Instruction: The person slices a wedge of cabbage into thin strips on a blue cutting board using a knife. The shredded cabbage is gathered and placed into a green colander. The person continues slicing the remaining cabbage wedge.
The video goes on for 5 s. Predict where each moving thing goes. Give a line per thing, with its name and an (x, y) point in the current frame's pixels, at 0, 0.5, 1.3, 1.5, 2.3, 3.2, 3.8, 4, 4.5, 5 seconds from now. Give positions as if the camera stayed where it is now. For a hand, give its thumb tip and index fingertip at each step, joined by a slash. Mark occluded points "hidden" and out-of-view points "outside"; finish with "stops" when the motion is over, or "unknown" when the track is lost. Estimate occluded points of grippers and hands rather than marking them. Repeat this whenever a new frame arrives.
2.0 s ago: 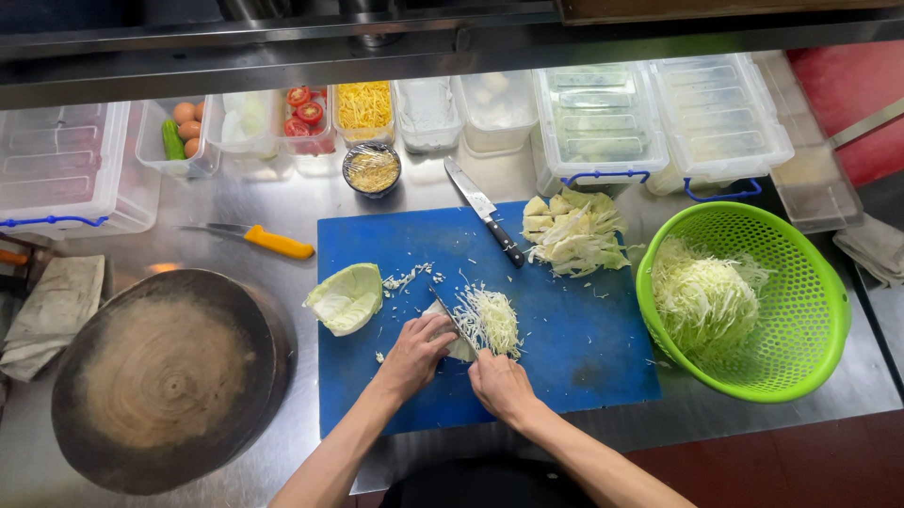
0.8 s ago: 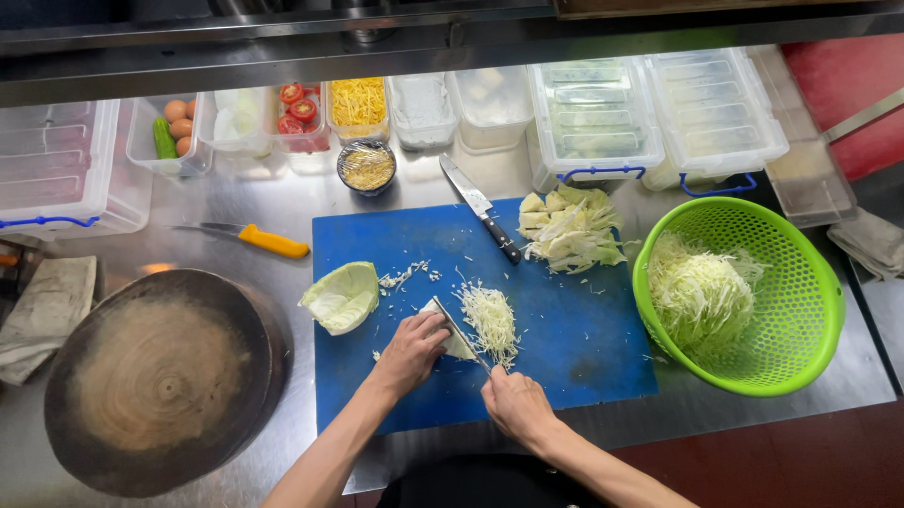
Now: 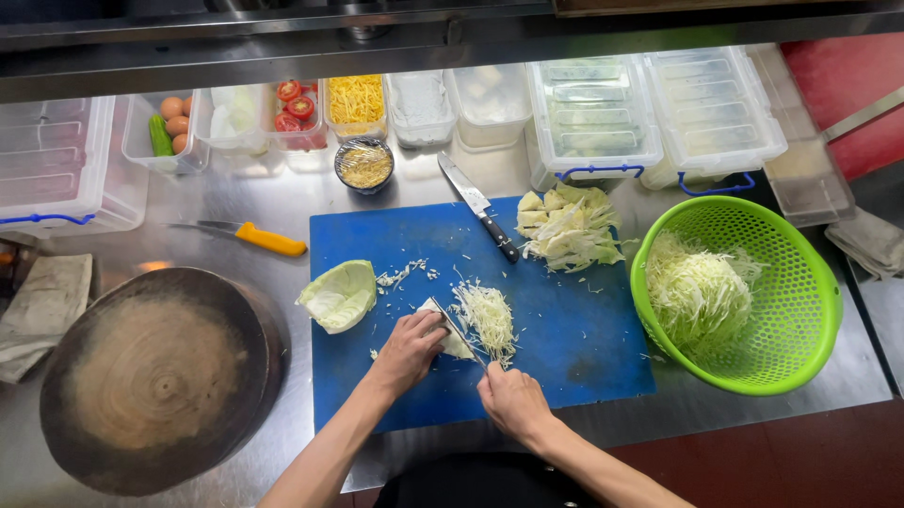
right hand: (487, 380)/(497, 389) (474, 363)/(482, 370) (484, 377)/(492, 386) (491, 388)/(501, 397) (489, 388)/(499, 398) (473, 366)/(481, 374) (474, 367)/(482, 373) (475, 367)/(483, 377) (479, 372)/(486, 382) (486, 378)/(494, 388)

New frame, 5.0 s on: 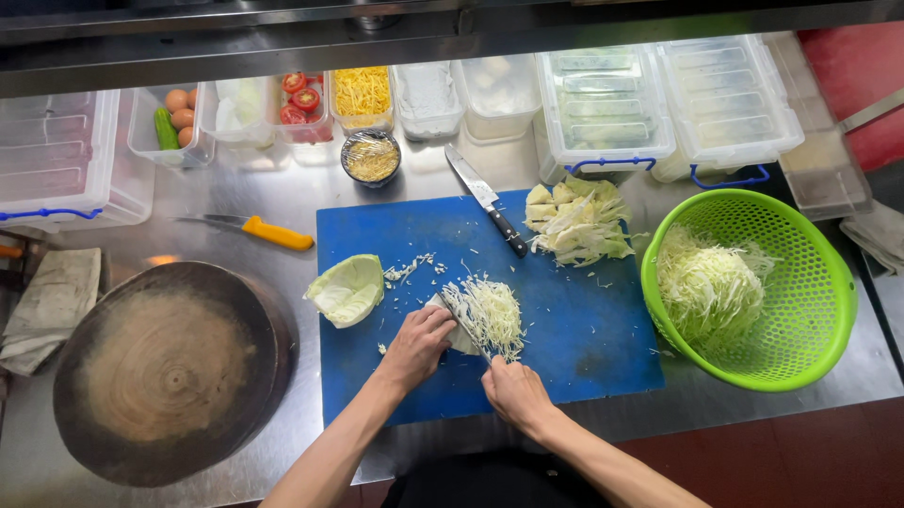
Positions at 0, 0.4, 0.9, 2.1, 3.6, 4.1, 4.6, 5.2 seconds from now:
kitchen cleaver: (463, 326) (465, 329) (464, 331) (461, 322) (453, 312) (458, 319) (461, 323) (519, 303)
right hand: (495, 373)/(503, 383) (499, 383)/(509, 393) (500, 386)/(508, 397) (488, 369)/(495, 377) (481, 359)/(490, 366) (486, 366)/(494, 375) (489, 372)/(496, 379) (530, 348)/(536, 379)

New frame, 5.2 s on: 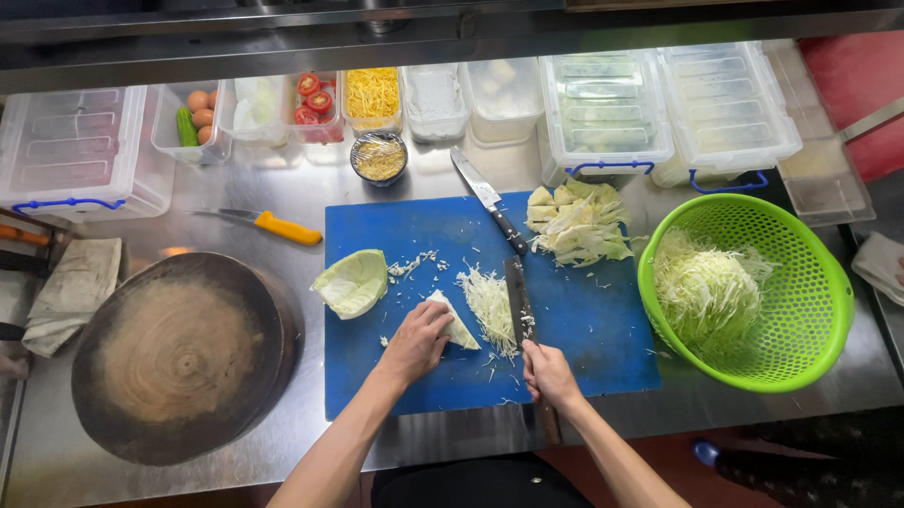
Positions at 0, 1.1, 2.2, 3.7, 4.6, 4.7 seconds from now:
kitchen cleaver: (518, 299) (467, 327) (459, 319) (457, 318) (464, 322) (464, 323)
right hand: (527, 343)/(532, 373) (500, 381)/(509, 393) (487, 366)/(494, 375) (483, 365)/(492, 375) (496, 373)/(506, 384) (497, 375)/(506, 386)

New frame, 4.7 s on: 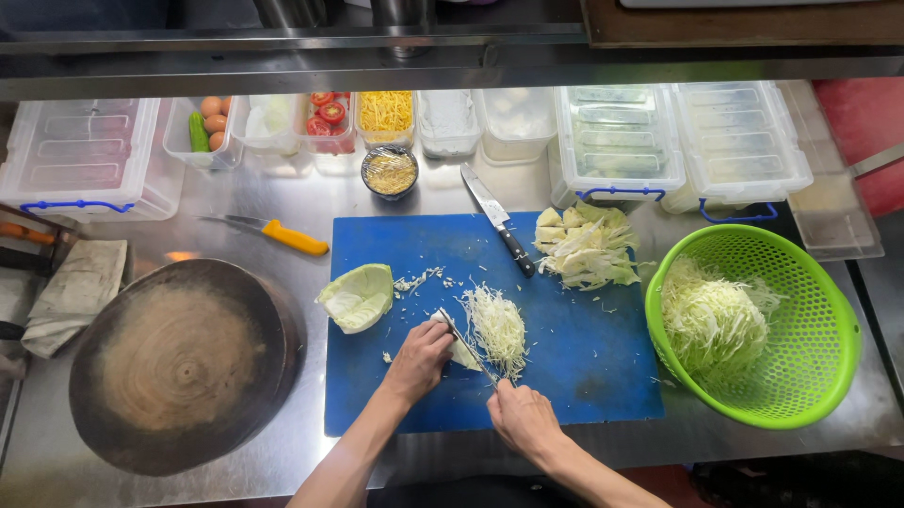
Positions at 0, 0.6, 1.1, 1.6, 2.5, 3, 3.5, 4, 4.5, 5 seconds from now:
kitchen cleaver: (468, 344) (464, 339) (463, 340) (465, 340) (467, 347) (456, 334) (467, 340) (462, 343) (465, 341) (455, 331)
right hand: (499, 399)/(508, 410) (489, 388)/(499, 400) (488, 388)/(496, 396) (491, 393)/(498, 404) (500, 403)/(509, 414) (484, 383)/(491, 391) (491, 383)/(501, 399) (494, 395)/(503, 405) (494, 391)/(502, 400) (480, 376)/(489, 386)

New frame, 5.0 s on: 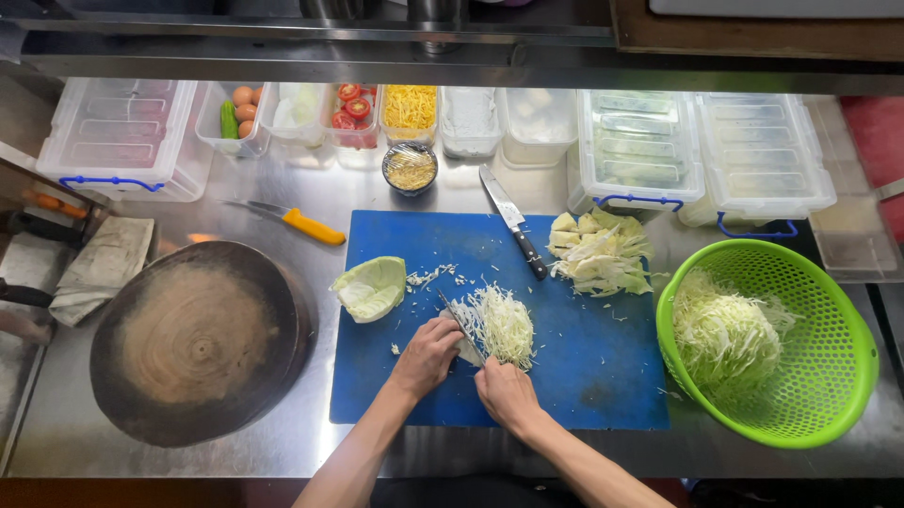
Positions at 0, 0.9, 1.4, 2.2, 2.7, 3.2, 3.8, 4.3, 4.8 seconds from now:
right hand: (485, 373)/(492, 384) (501, 397)/(510, 410) (485, 376)/(493, 386) (492, 380)/(501, 395) (493, 389)/(499, 397) (498, 398)/(505, 410) (490, 386)/(498, 397) (482, 376)/(490, 385) (497, 390)/(507, 410)

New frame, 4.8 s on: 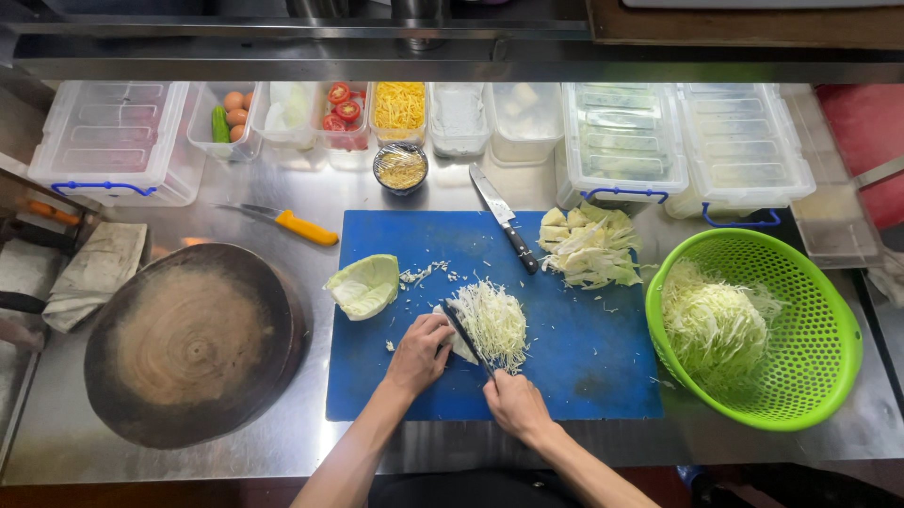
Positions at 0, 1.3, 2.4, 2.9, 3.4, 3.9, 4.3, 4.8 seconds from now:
kitchen cleaver: (466, 336) (458, 335) (452, 323) (463, 340) (463, 333) (462, 338) (455, 329) (455, 331)
right hand: (491, 383)/(503, 402) (487, 386)/(494, 396) (475, 370)/(482, 383) (490, 394)/(498, 407) (477, 373)/(488, 388) (490, 391)/(499, 402) (477, 375)/(485, 385) (479, 376)/(485, 388)

